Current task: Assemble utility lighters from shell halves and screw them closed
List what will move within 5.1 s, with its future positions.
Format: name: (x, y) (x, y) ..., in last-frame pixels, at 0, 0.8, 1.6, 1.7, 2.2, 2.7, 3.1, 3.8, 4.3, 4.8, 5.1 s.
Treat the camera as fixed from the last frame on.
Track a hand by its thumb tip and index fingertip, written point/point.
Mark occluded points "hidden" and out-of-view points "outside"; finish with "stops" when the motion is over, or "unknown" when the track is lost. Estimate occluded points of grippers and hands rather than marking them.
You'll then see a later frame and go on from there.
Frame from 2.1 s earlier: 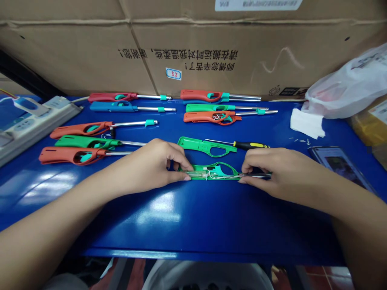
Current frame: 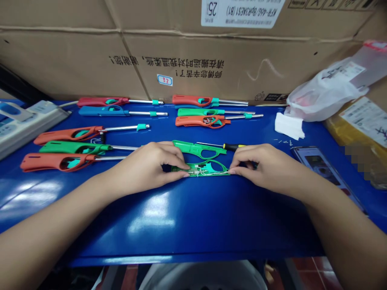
green lighter shell half: (198, 150) (197, 149) (200, 166) (200, 167) (199, 169) (200, 170) (201, 168) (203, 169) (202, 163) (198, 162) (200, 169)
left hand: (189, 175)/(193, 173) (178, 148)/(182, 145) (189, 174)/(192, 164) (187, 175)/(192, 164) (186, 177)/(193, 168) (186, 180)/(193, 170) (187, 176)/(193, 166) (193, 175)/(193, 171) (187, 170)/(190, 167) (193, 152)/(202, 152) (201, 178)/(213, 168)
right hand: (232, 167)/(234, 174) (226, 156)/(221, 156) (217, 173)/(212, 160) (216, 173)/(212, 163) (214, 176)/(209, 167) (213, 178)/(209, 166) (217, 174)/(212, 169) (216, 175)/(217, 174) (227, 166)/(230, 168) (219, 170)/(207, 155) (218, 174)/(207, 161)

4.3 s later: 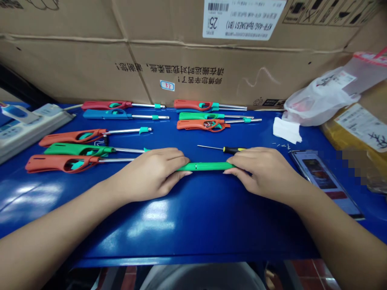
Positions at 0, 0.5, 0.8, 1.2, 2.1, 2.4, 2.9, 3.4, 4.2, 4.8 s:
green lighter body with metal nozzle: (204, 168) (201, 166) (203, 171) (204, 172) (203, 165) (201, 166) (187, 149) (197, 160) stops
green lighter shell half: (203, 165) (200, 164) (202, 170) (203, 172) (201, 164) (198, 164) (183, 148) (194, 160) stops
left hand: (189, 172)/(191, 169) (195, 155)/(203, 155) (202, 180)/(214, 170) (206, 181)/(214, 174) (196, 172)/(201, 163) (195, 170)/(196, 167) (179, 152)/(174, 157) (193, 159)/(185, 170) (199, 164)/(188, 173) (199, 166)/(190, 167)
right hand: (227, 168)/(230, 171) (219, 172)/(208, 158) (219, 176)/(208, 164) (216, 177)/(207, 168) (222, 170)/(216, 166) (223, 167)/(219, 166) (244, 155)/(239, 141) (230, 166)/(224, 165) (224, 165)/(223, 170) (225, 167)/(222, 168)

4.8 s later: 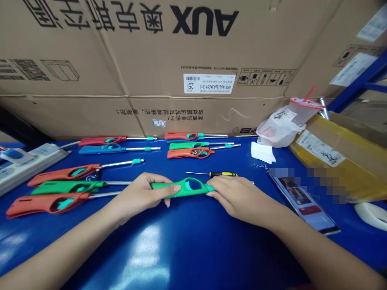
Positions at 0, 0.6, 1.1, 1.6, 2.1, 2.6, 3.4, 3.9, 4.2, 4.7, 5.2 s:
green lighter body with metal nozzle: (186, 188) (186, 191) (189, 194) (193, 184) (195, 195) (196, 196) (199, 199) (201, 198) (203, 198) (204, 198) (207, 202)
green lighter shell half: (183, 188) (183, 191) (186, 194) (191, 183) (192, 194) (193, 196) (196, 198) (198, 197) (200, 197) (201, 197) (205, 201)
black and yellow screwdriver: (217, 174) (217, 174) (217, 174) (217, 174) (217, 174) (217, 174) (216, 177) (236, 158) (265, 144) (271, 143) (241, 154)
left hand: (185, 194)/(179, 195) (184, 191)/(179, 198) (185, 200)/(182, 198) (179, 186)/(186, 185) (182, 203)/(184, 191) (181, 202)/(183, 195) (183, 207)/(184, 198) (186, 206)/(187, 195) (188, 206)/(190, 191) (188, 207)/(190, 195) (194, 208)/(194, 191)
right hand: (210, 193)/(209, 193) (210, 195)/(209, 194) (213, 199)/(213, 203) (214, 186)/(211, 185) (218, 192)/(218, 190) (218, 193)/(217, 195) (212, 184)/(212, 176) (228, 161)/(228, 159) (259, 137)/(263, 138) (260, 141)/(262, 142) (243, 136)/(248, 142)

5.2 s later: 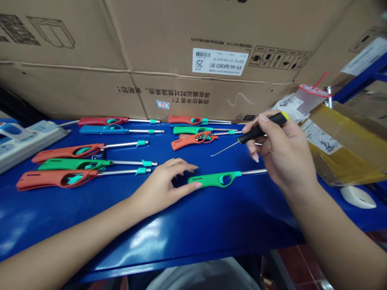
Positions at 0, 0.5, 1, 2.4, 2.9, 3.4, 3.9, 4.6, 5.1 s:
black and yellow screwdriver: (254, 133) (224, 146) (228, 146) (223, 147) (222, 147) (221, 149) (232, 150) (210, 150) (203, 155)
tiny silver screw: (212, 156) (189, 171) (191, 168) (186, 163) (186, 162) (187, 163) (199, 178) (185, 183) (183, 185)
left hand: (202, 184)/(200, 171) (194, 167)/(193, 177) (198, 171)/(194, 172) (191, 162)/(188, 169) (190, 160)/(187, 168) (191, 159)/(191, 167) (186, 163)/(178, 179) (194, 191)/(198, 179) (196, 192)/(199, 180)
right hand: (258, 114)/(261, 122) (227, 131)/(228, 136) (235, 131)/(234, 136) (226, 134)/(227, 141) (223, 136)/(228, 142) (225, 139)/(227, 141) (233, 139)/(233, 143) (200, 142)/(206, 147) (191, 153)/(196, 152)

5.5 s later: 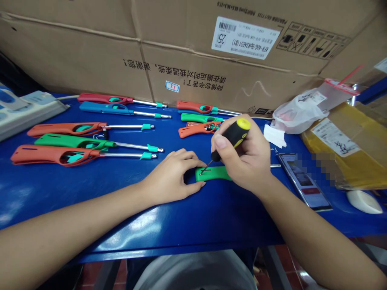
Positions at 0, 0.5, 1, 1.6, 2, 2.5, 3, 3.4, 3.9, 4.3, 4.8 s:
black and yellow screwdriver: (229, 139) (225, 141) (220, 142) (226, 147) (227, 145) (221, 146) (228, 148) (230, 149) (224, 144) (221, 147) (220, 147)
right hand: (213, 139)/(216, 138) (204, 147)/(210, 139) (218, 147)/(207, 111) (204, 159)/(203, 130) (207, 156)/(209, 131) (217, 154)/(201, 124) (216, 153)/(206, 126) (213, 157)/(207, 131) (217, 153)/(204, 114) (217, 158)/(200, 122) (212, 158)/(203, 127)

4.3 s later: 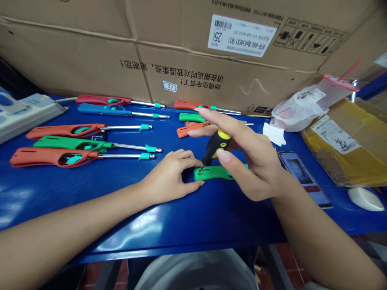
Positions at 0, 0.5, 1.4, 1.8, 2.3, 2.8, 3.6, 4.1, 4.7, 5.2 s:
green lighter body with metal nozzle: (215, 172) (212, 174) (212, 172) (211, 173) (210, 172) (204, 177) (210, 173) (206, 174) (180, 157) (192, 108)
green lighter shell half: (213, 172) (210, 173) (210, 171) (210, 173) (209, 172) (202, 177) (208, 173) (203, 173) (177, 154) (189, 107)
black and yellow screwdriver: (215, 146) (214, 146) (216, 148) (216, 152) (213, 147) (209, 154) (207, 159) (278, 129) (231, 149) (229, 150)
left hand: (202, 181)/(204, 170) (202, 180)/(204, 170) (203, 181)/(207, 171) (203, 181)/(207, 171) (204, 180)/(203, 171) (202, 180)/(203, 172) (203, 180)/(206, 170) (184, 181)/(192, 170) (175, 157)/(176, 152) (189, 111)/(185, 105)
right hand: (212, 157)/(192, 121) (207, 157)/(196, 127) (210, 150)/(193, 118) (212, 157)/(187, 127) (207, 156)/(193, 130) (197, 165)/(191, 137) (210, 165)/(187, 141) (267, 122)/(268, 108) (234, 151)/(221, 147) (232, 156)/(223, 154)

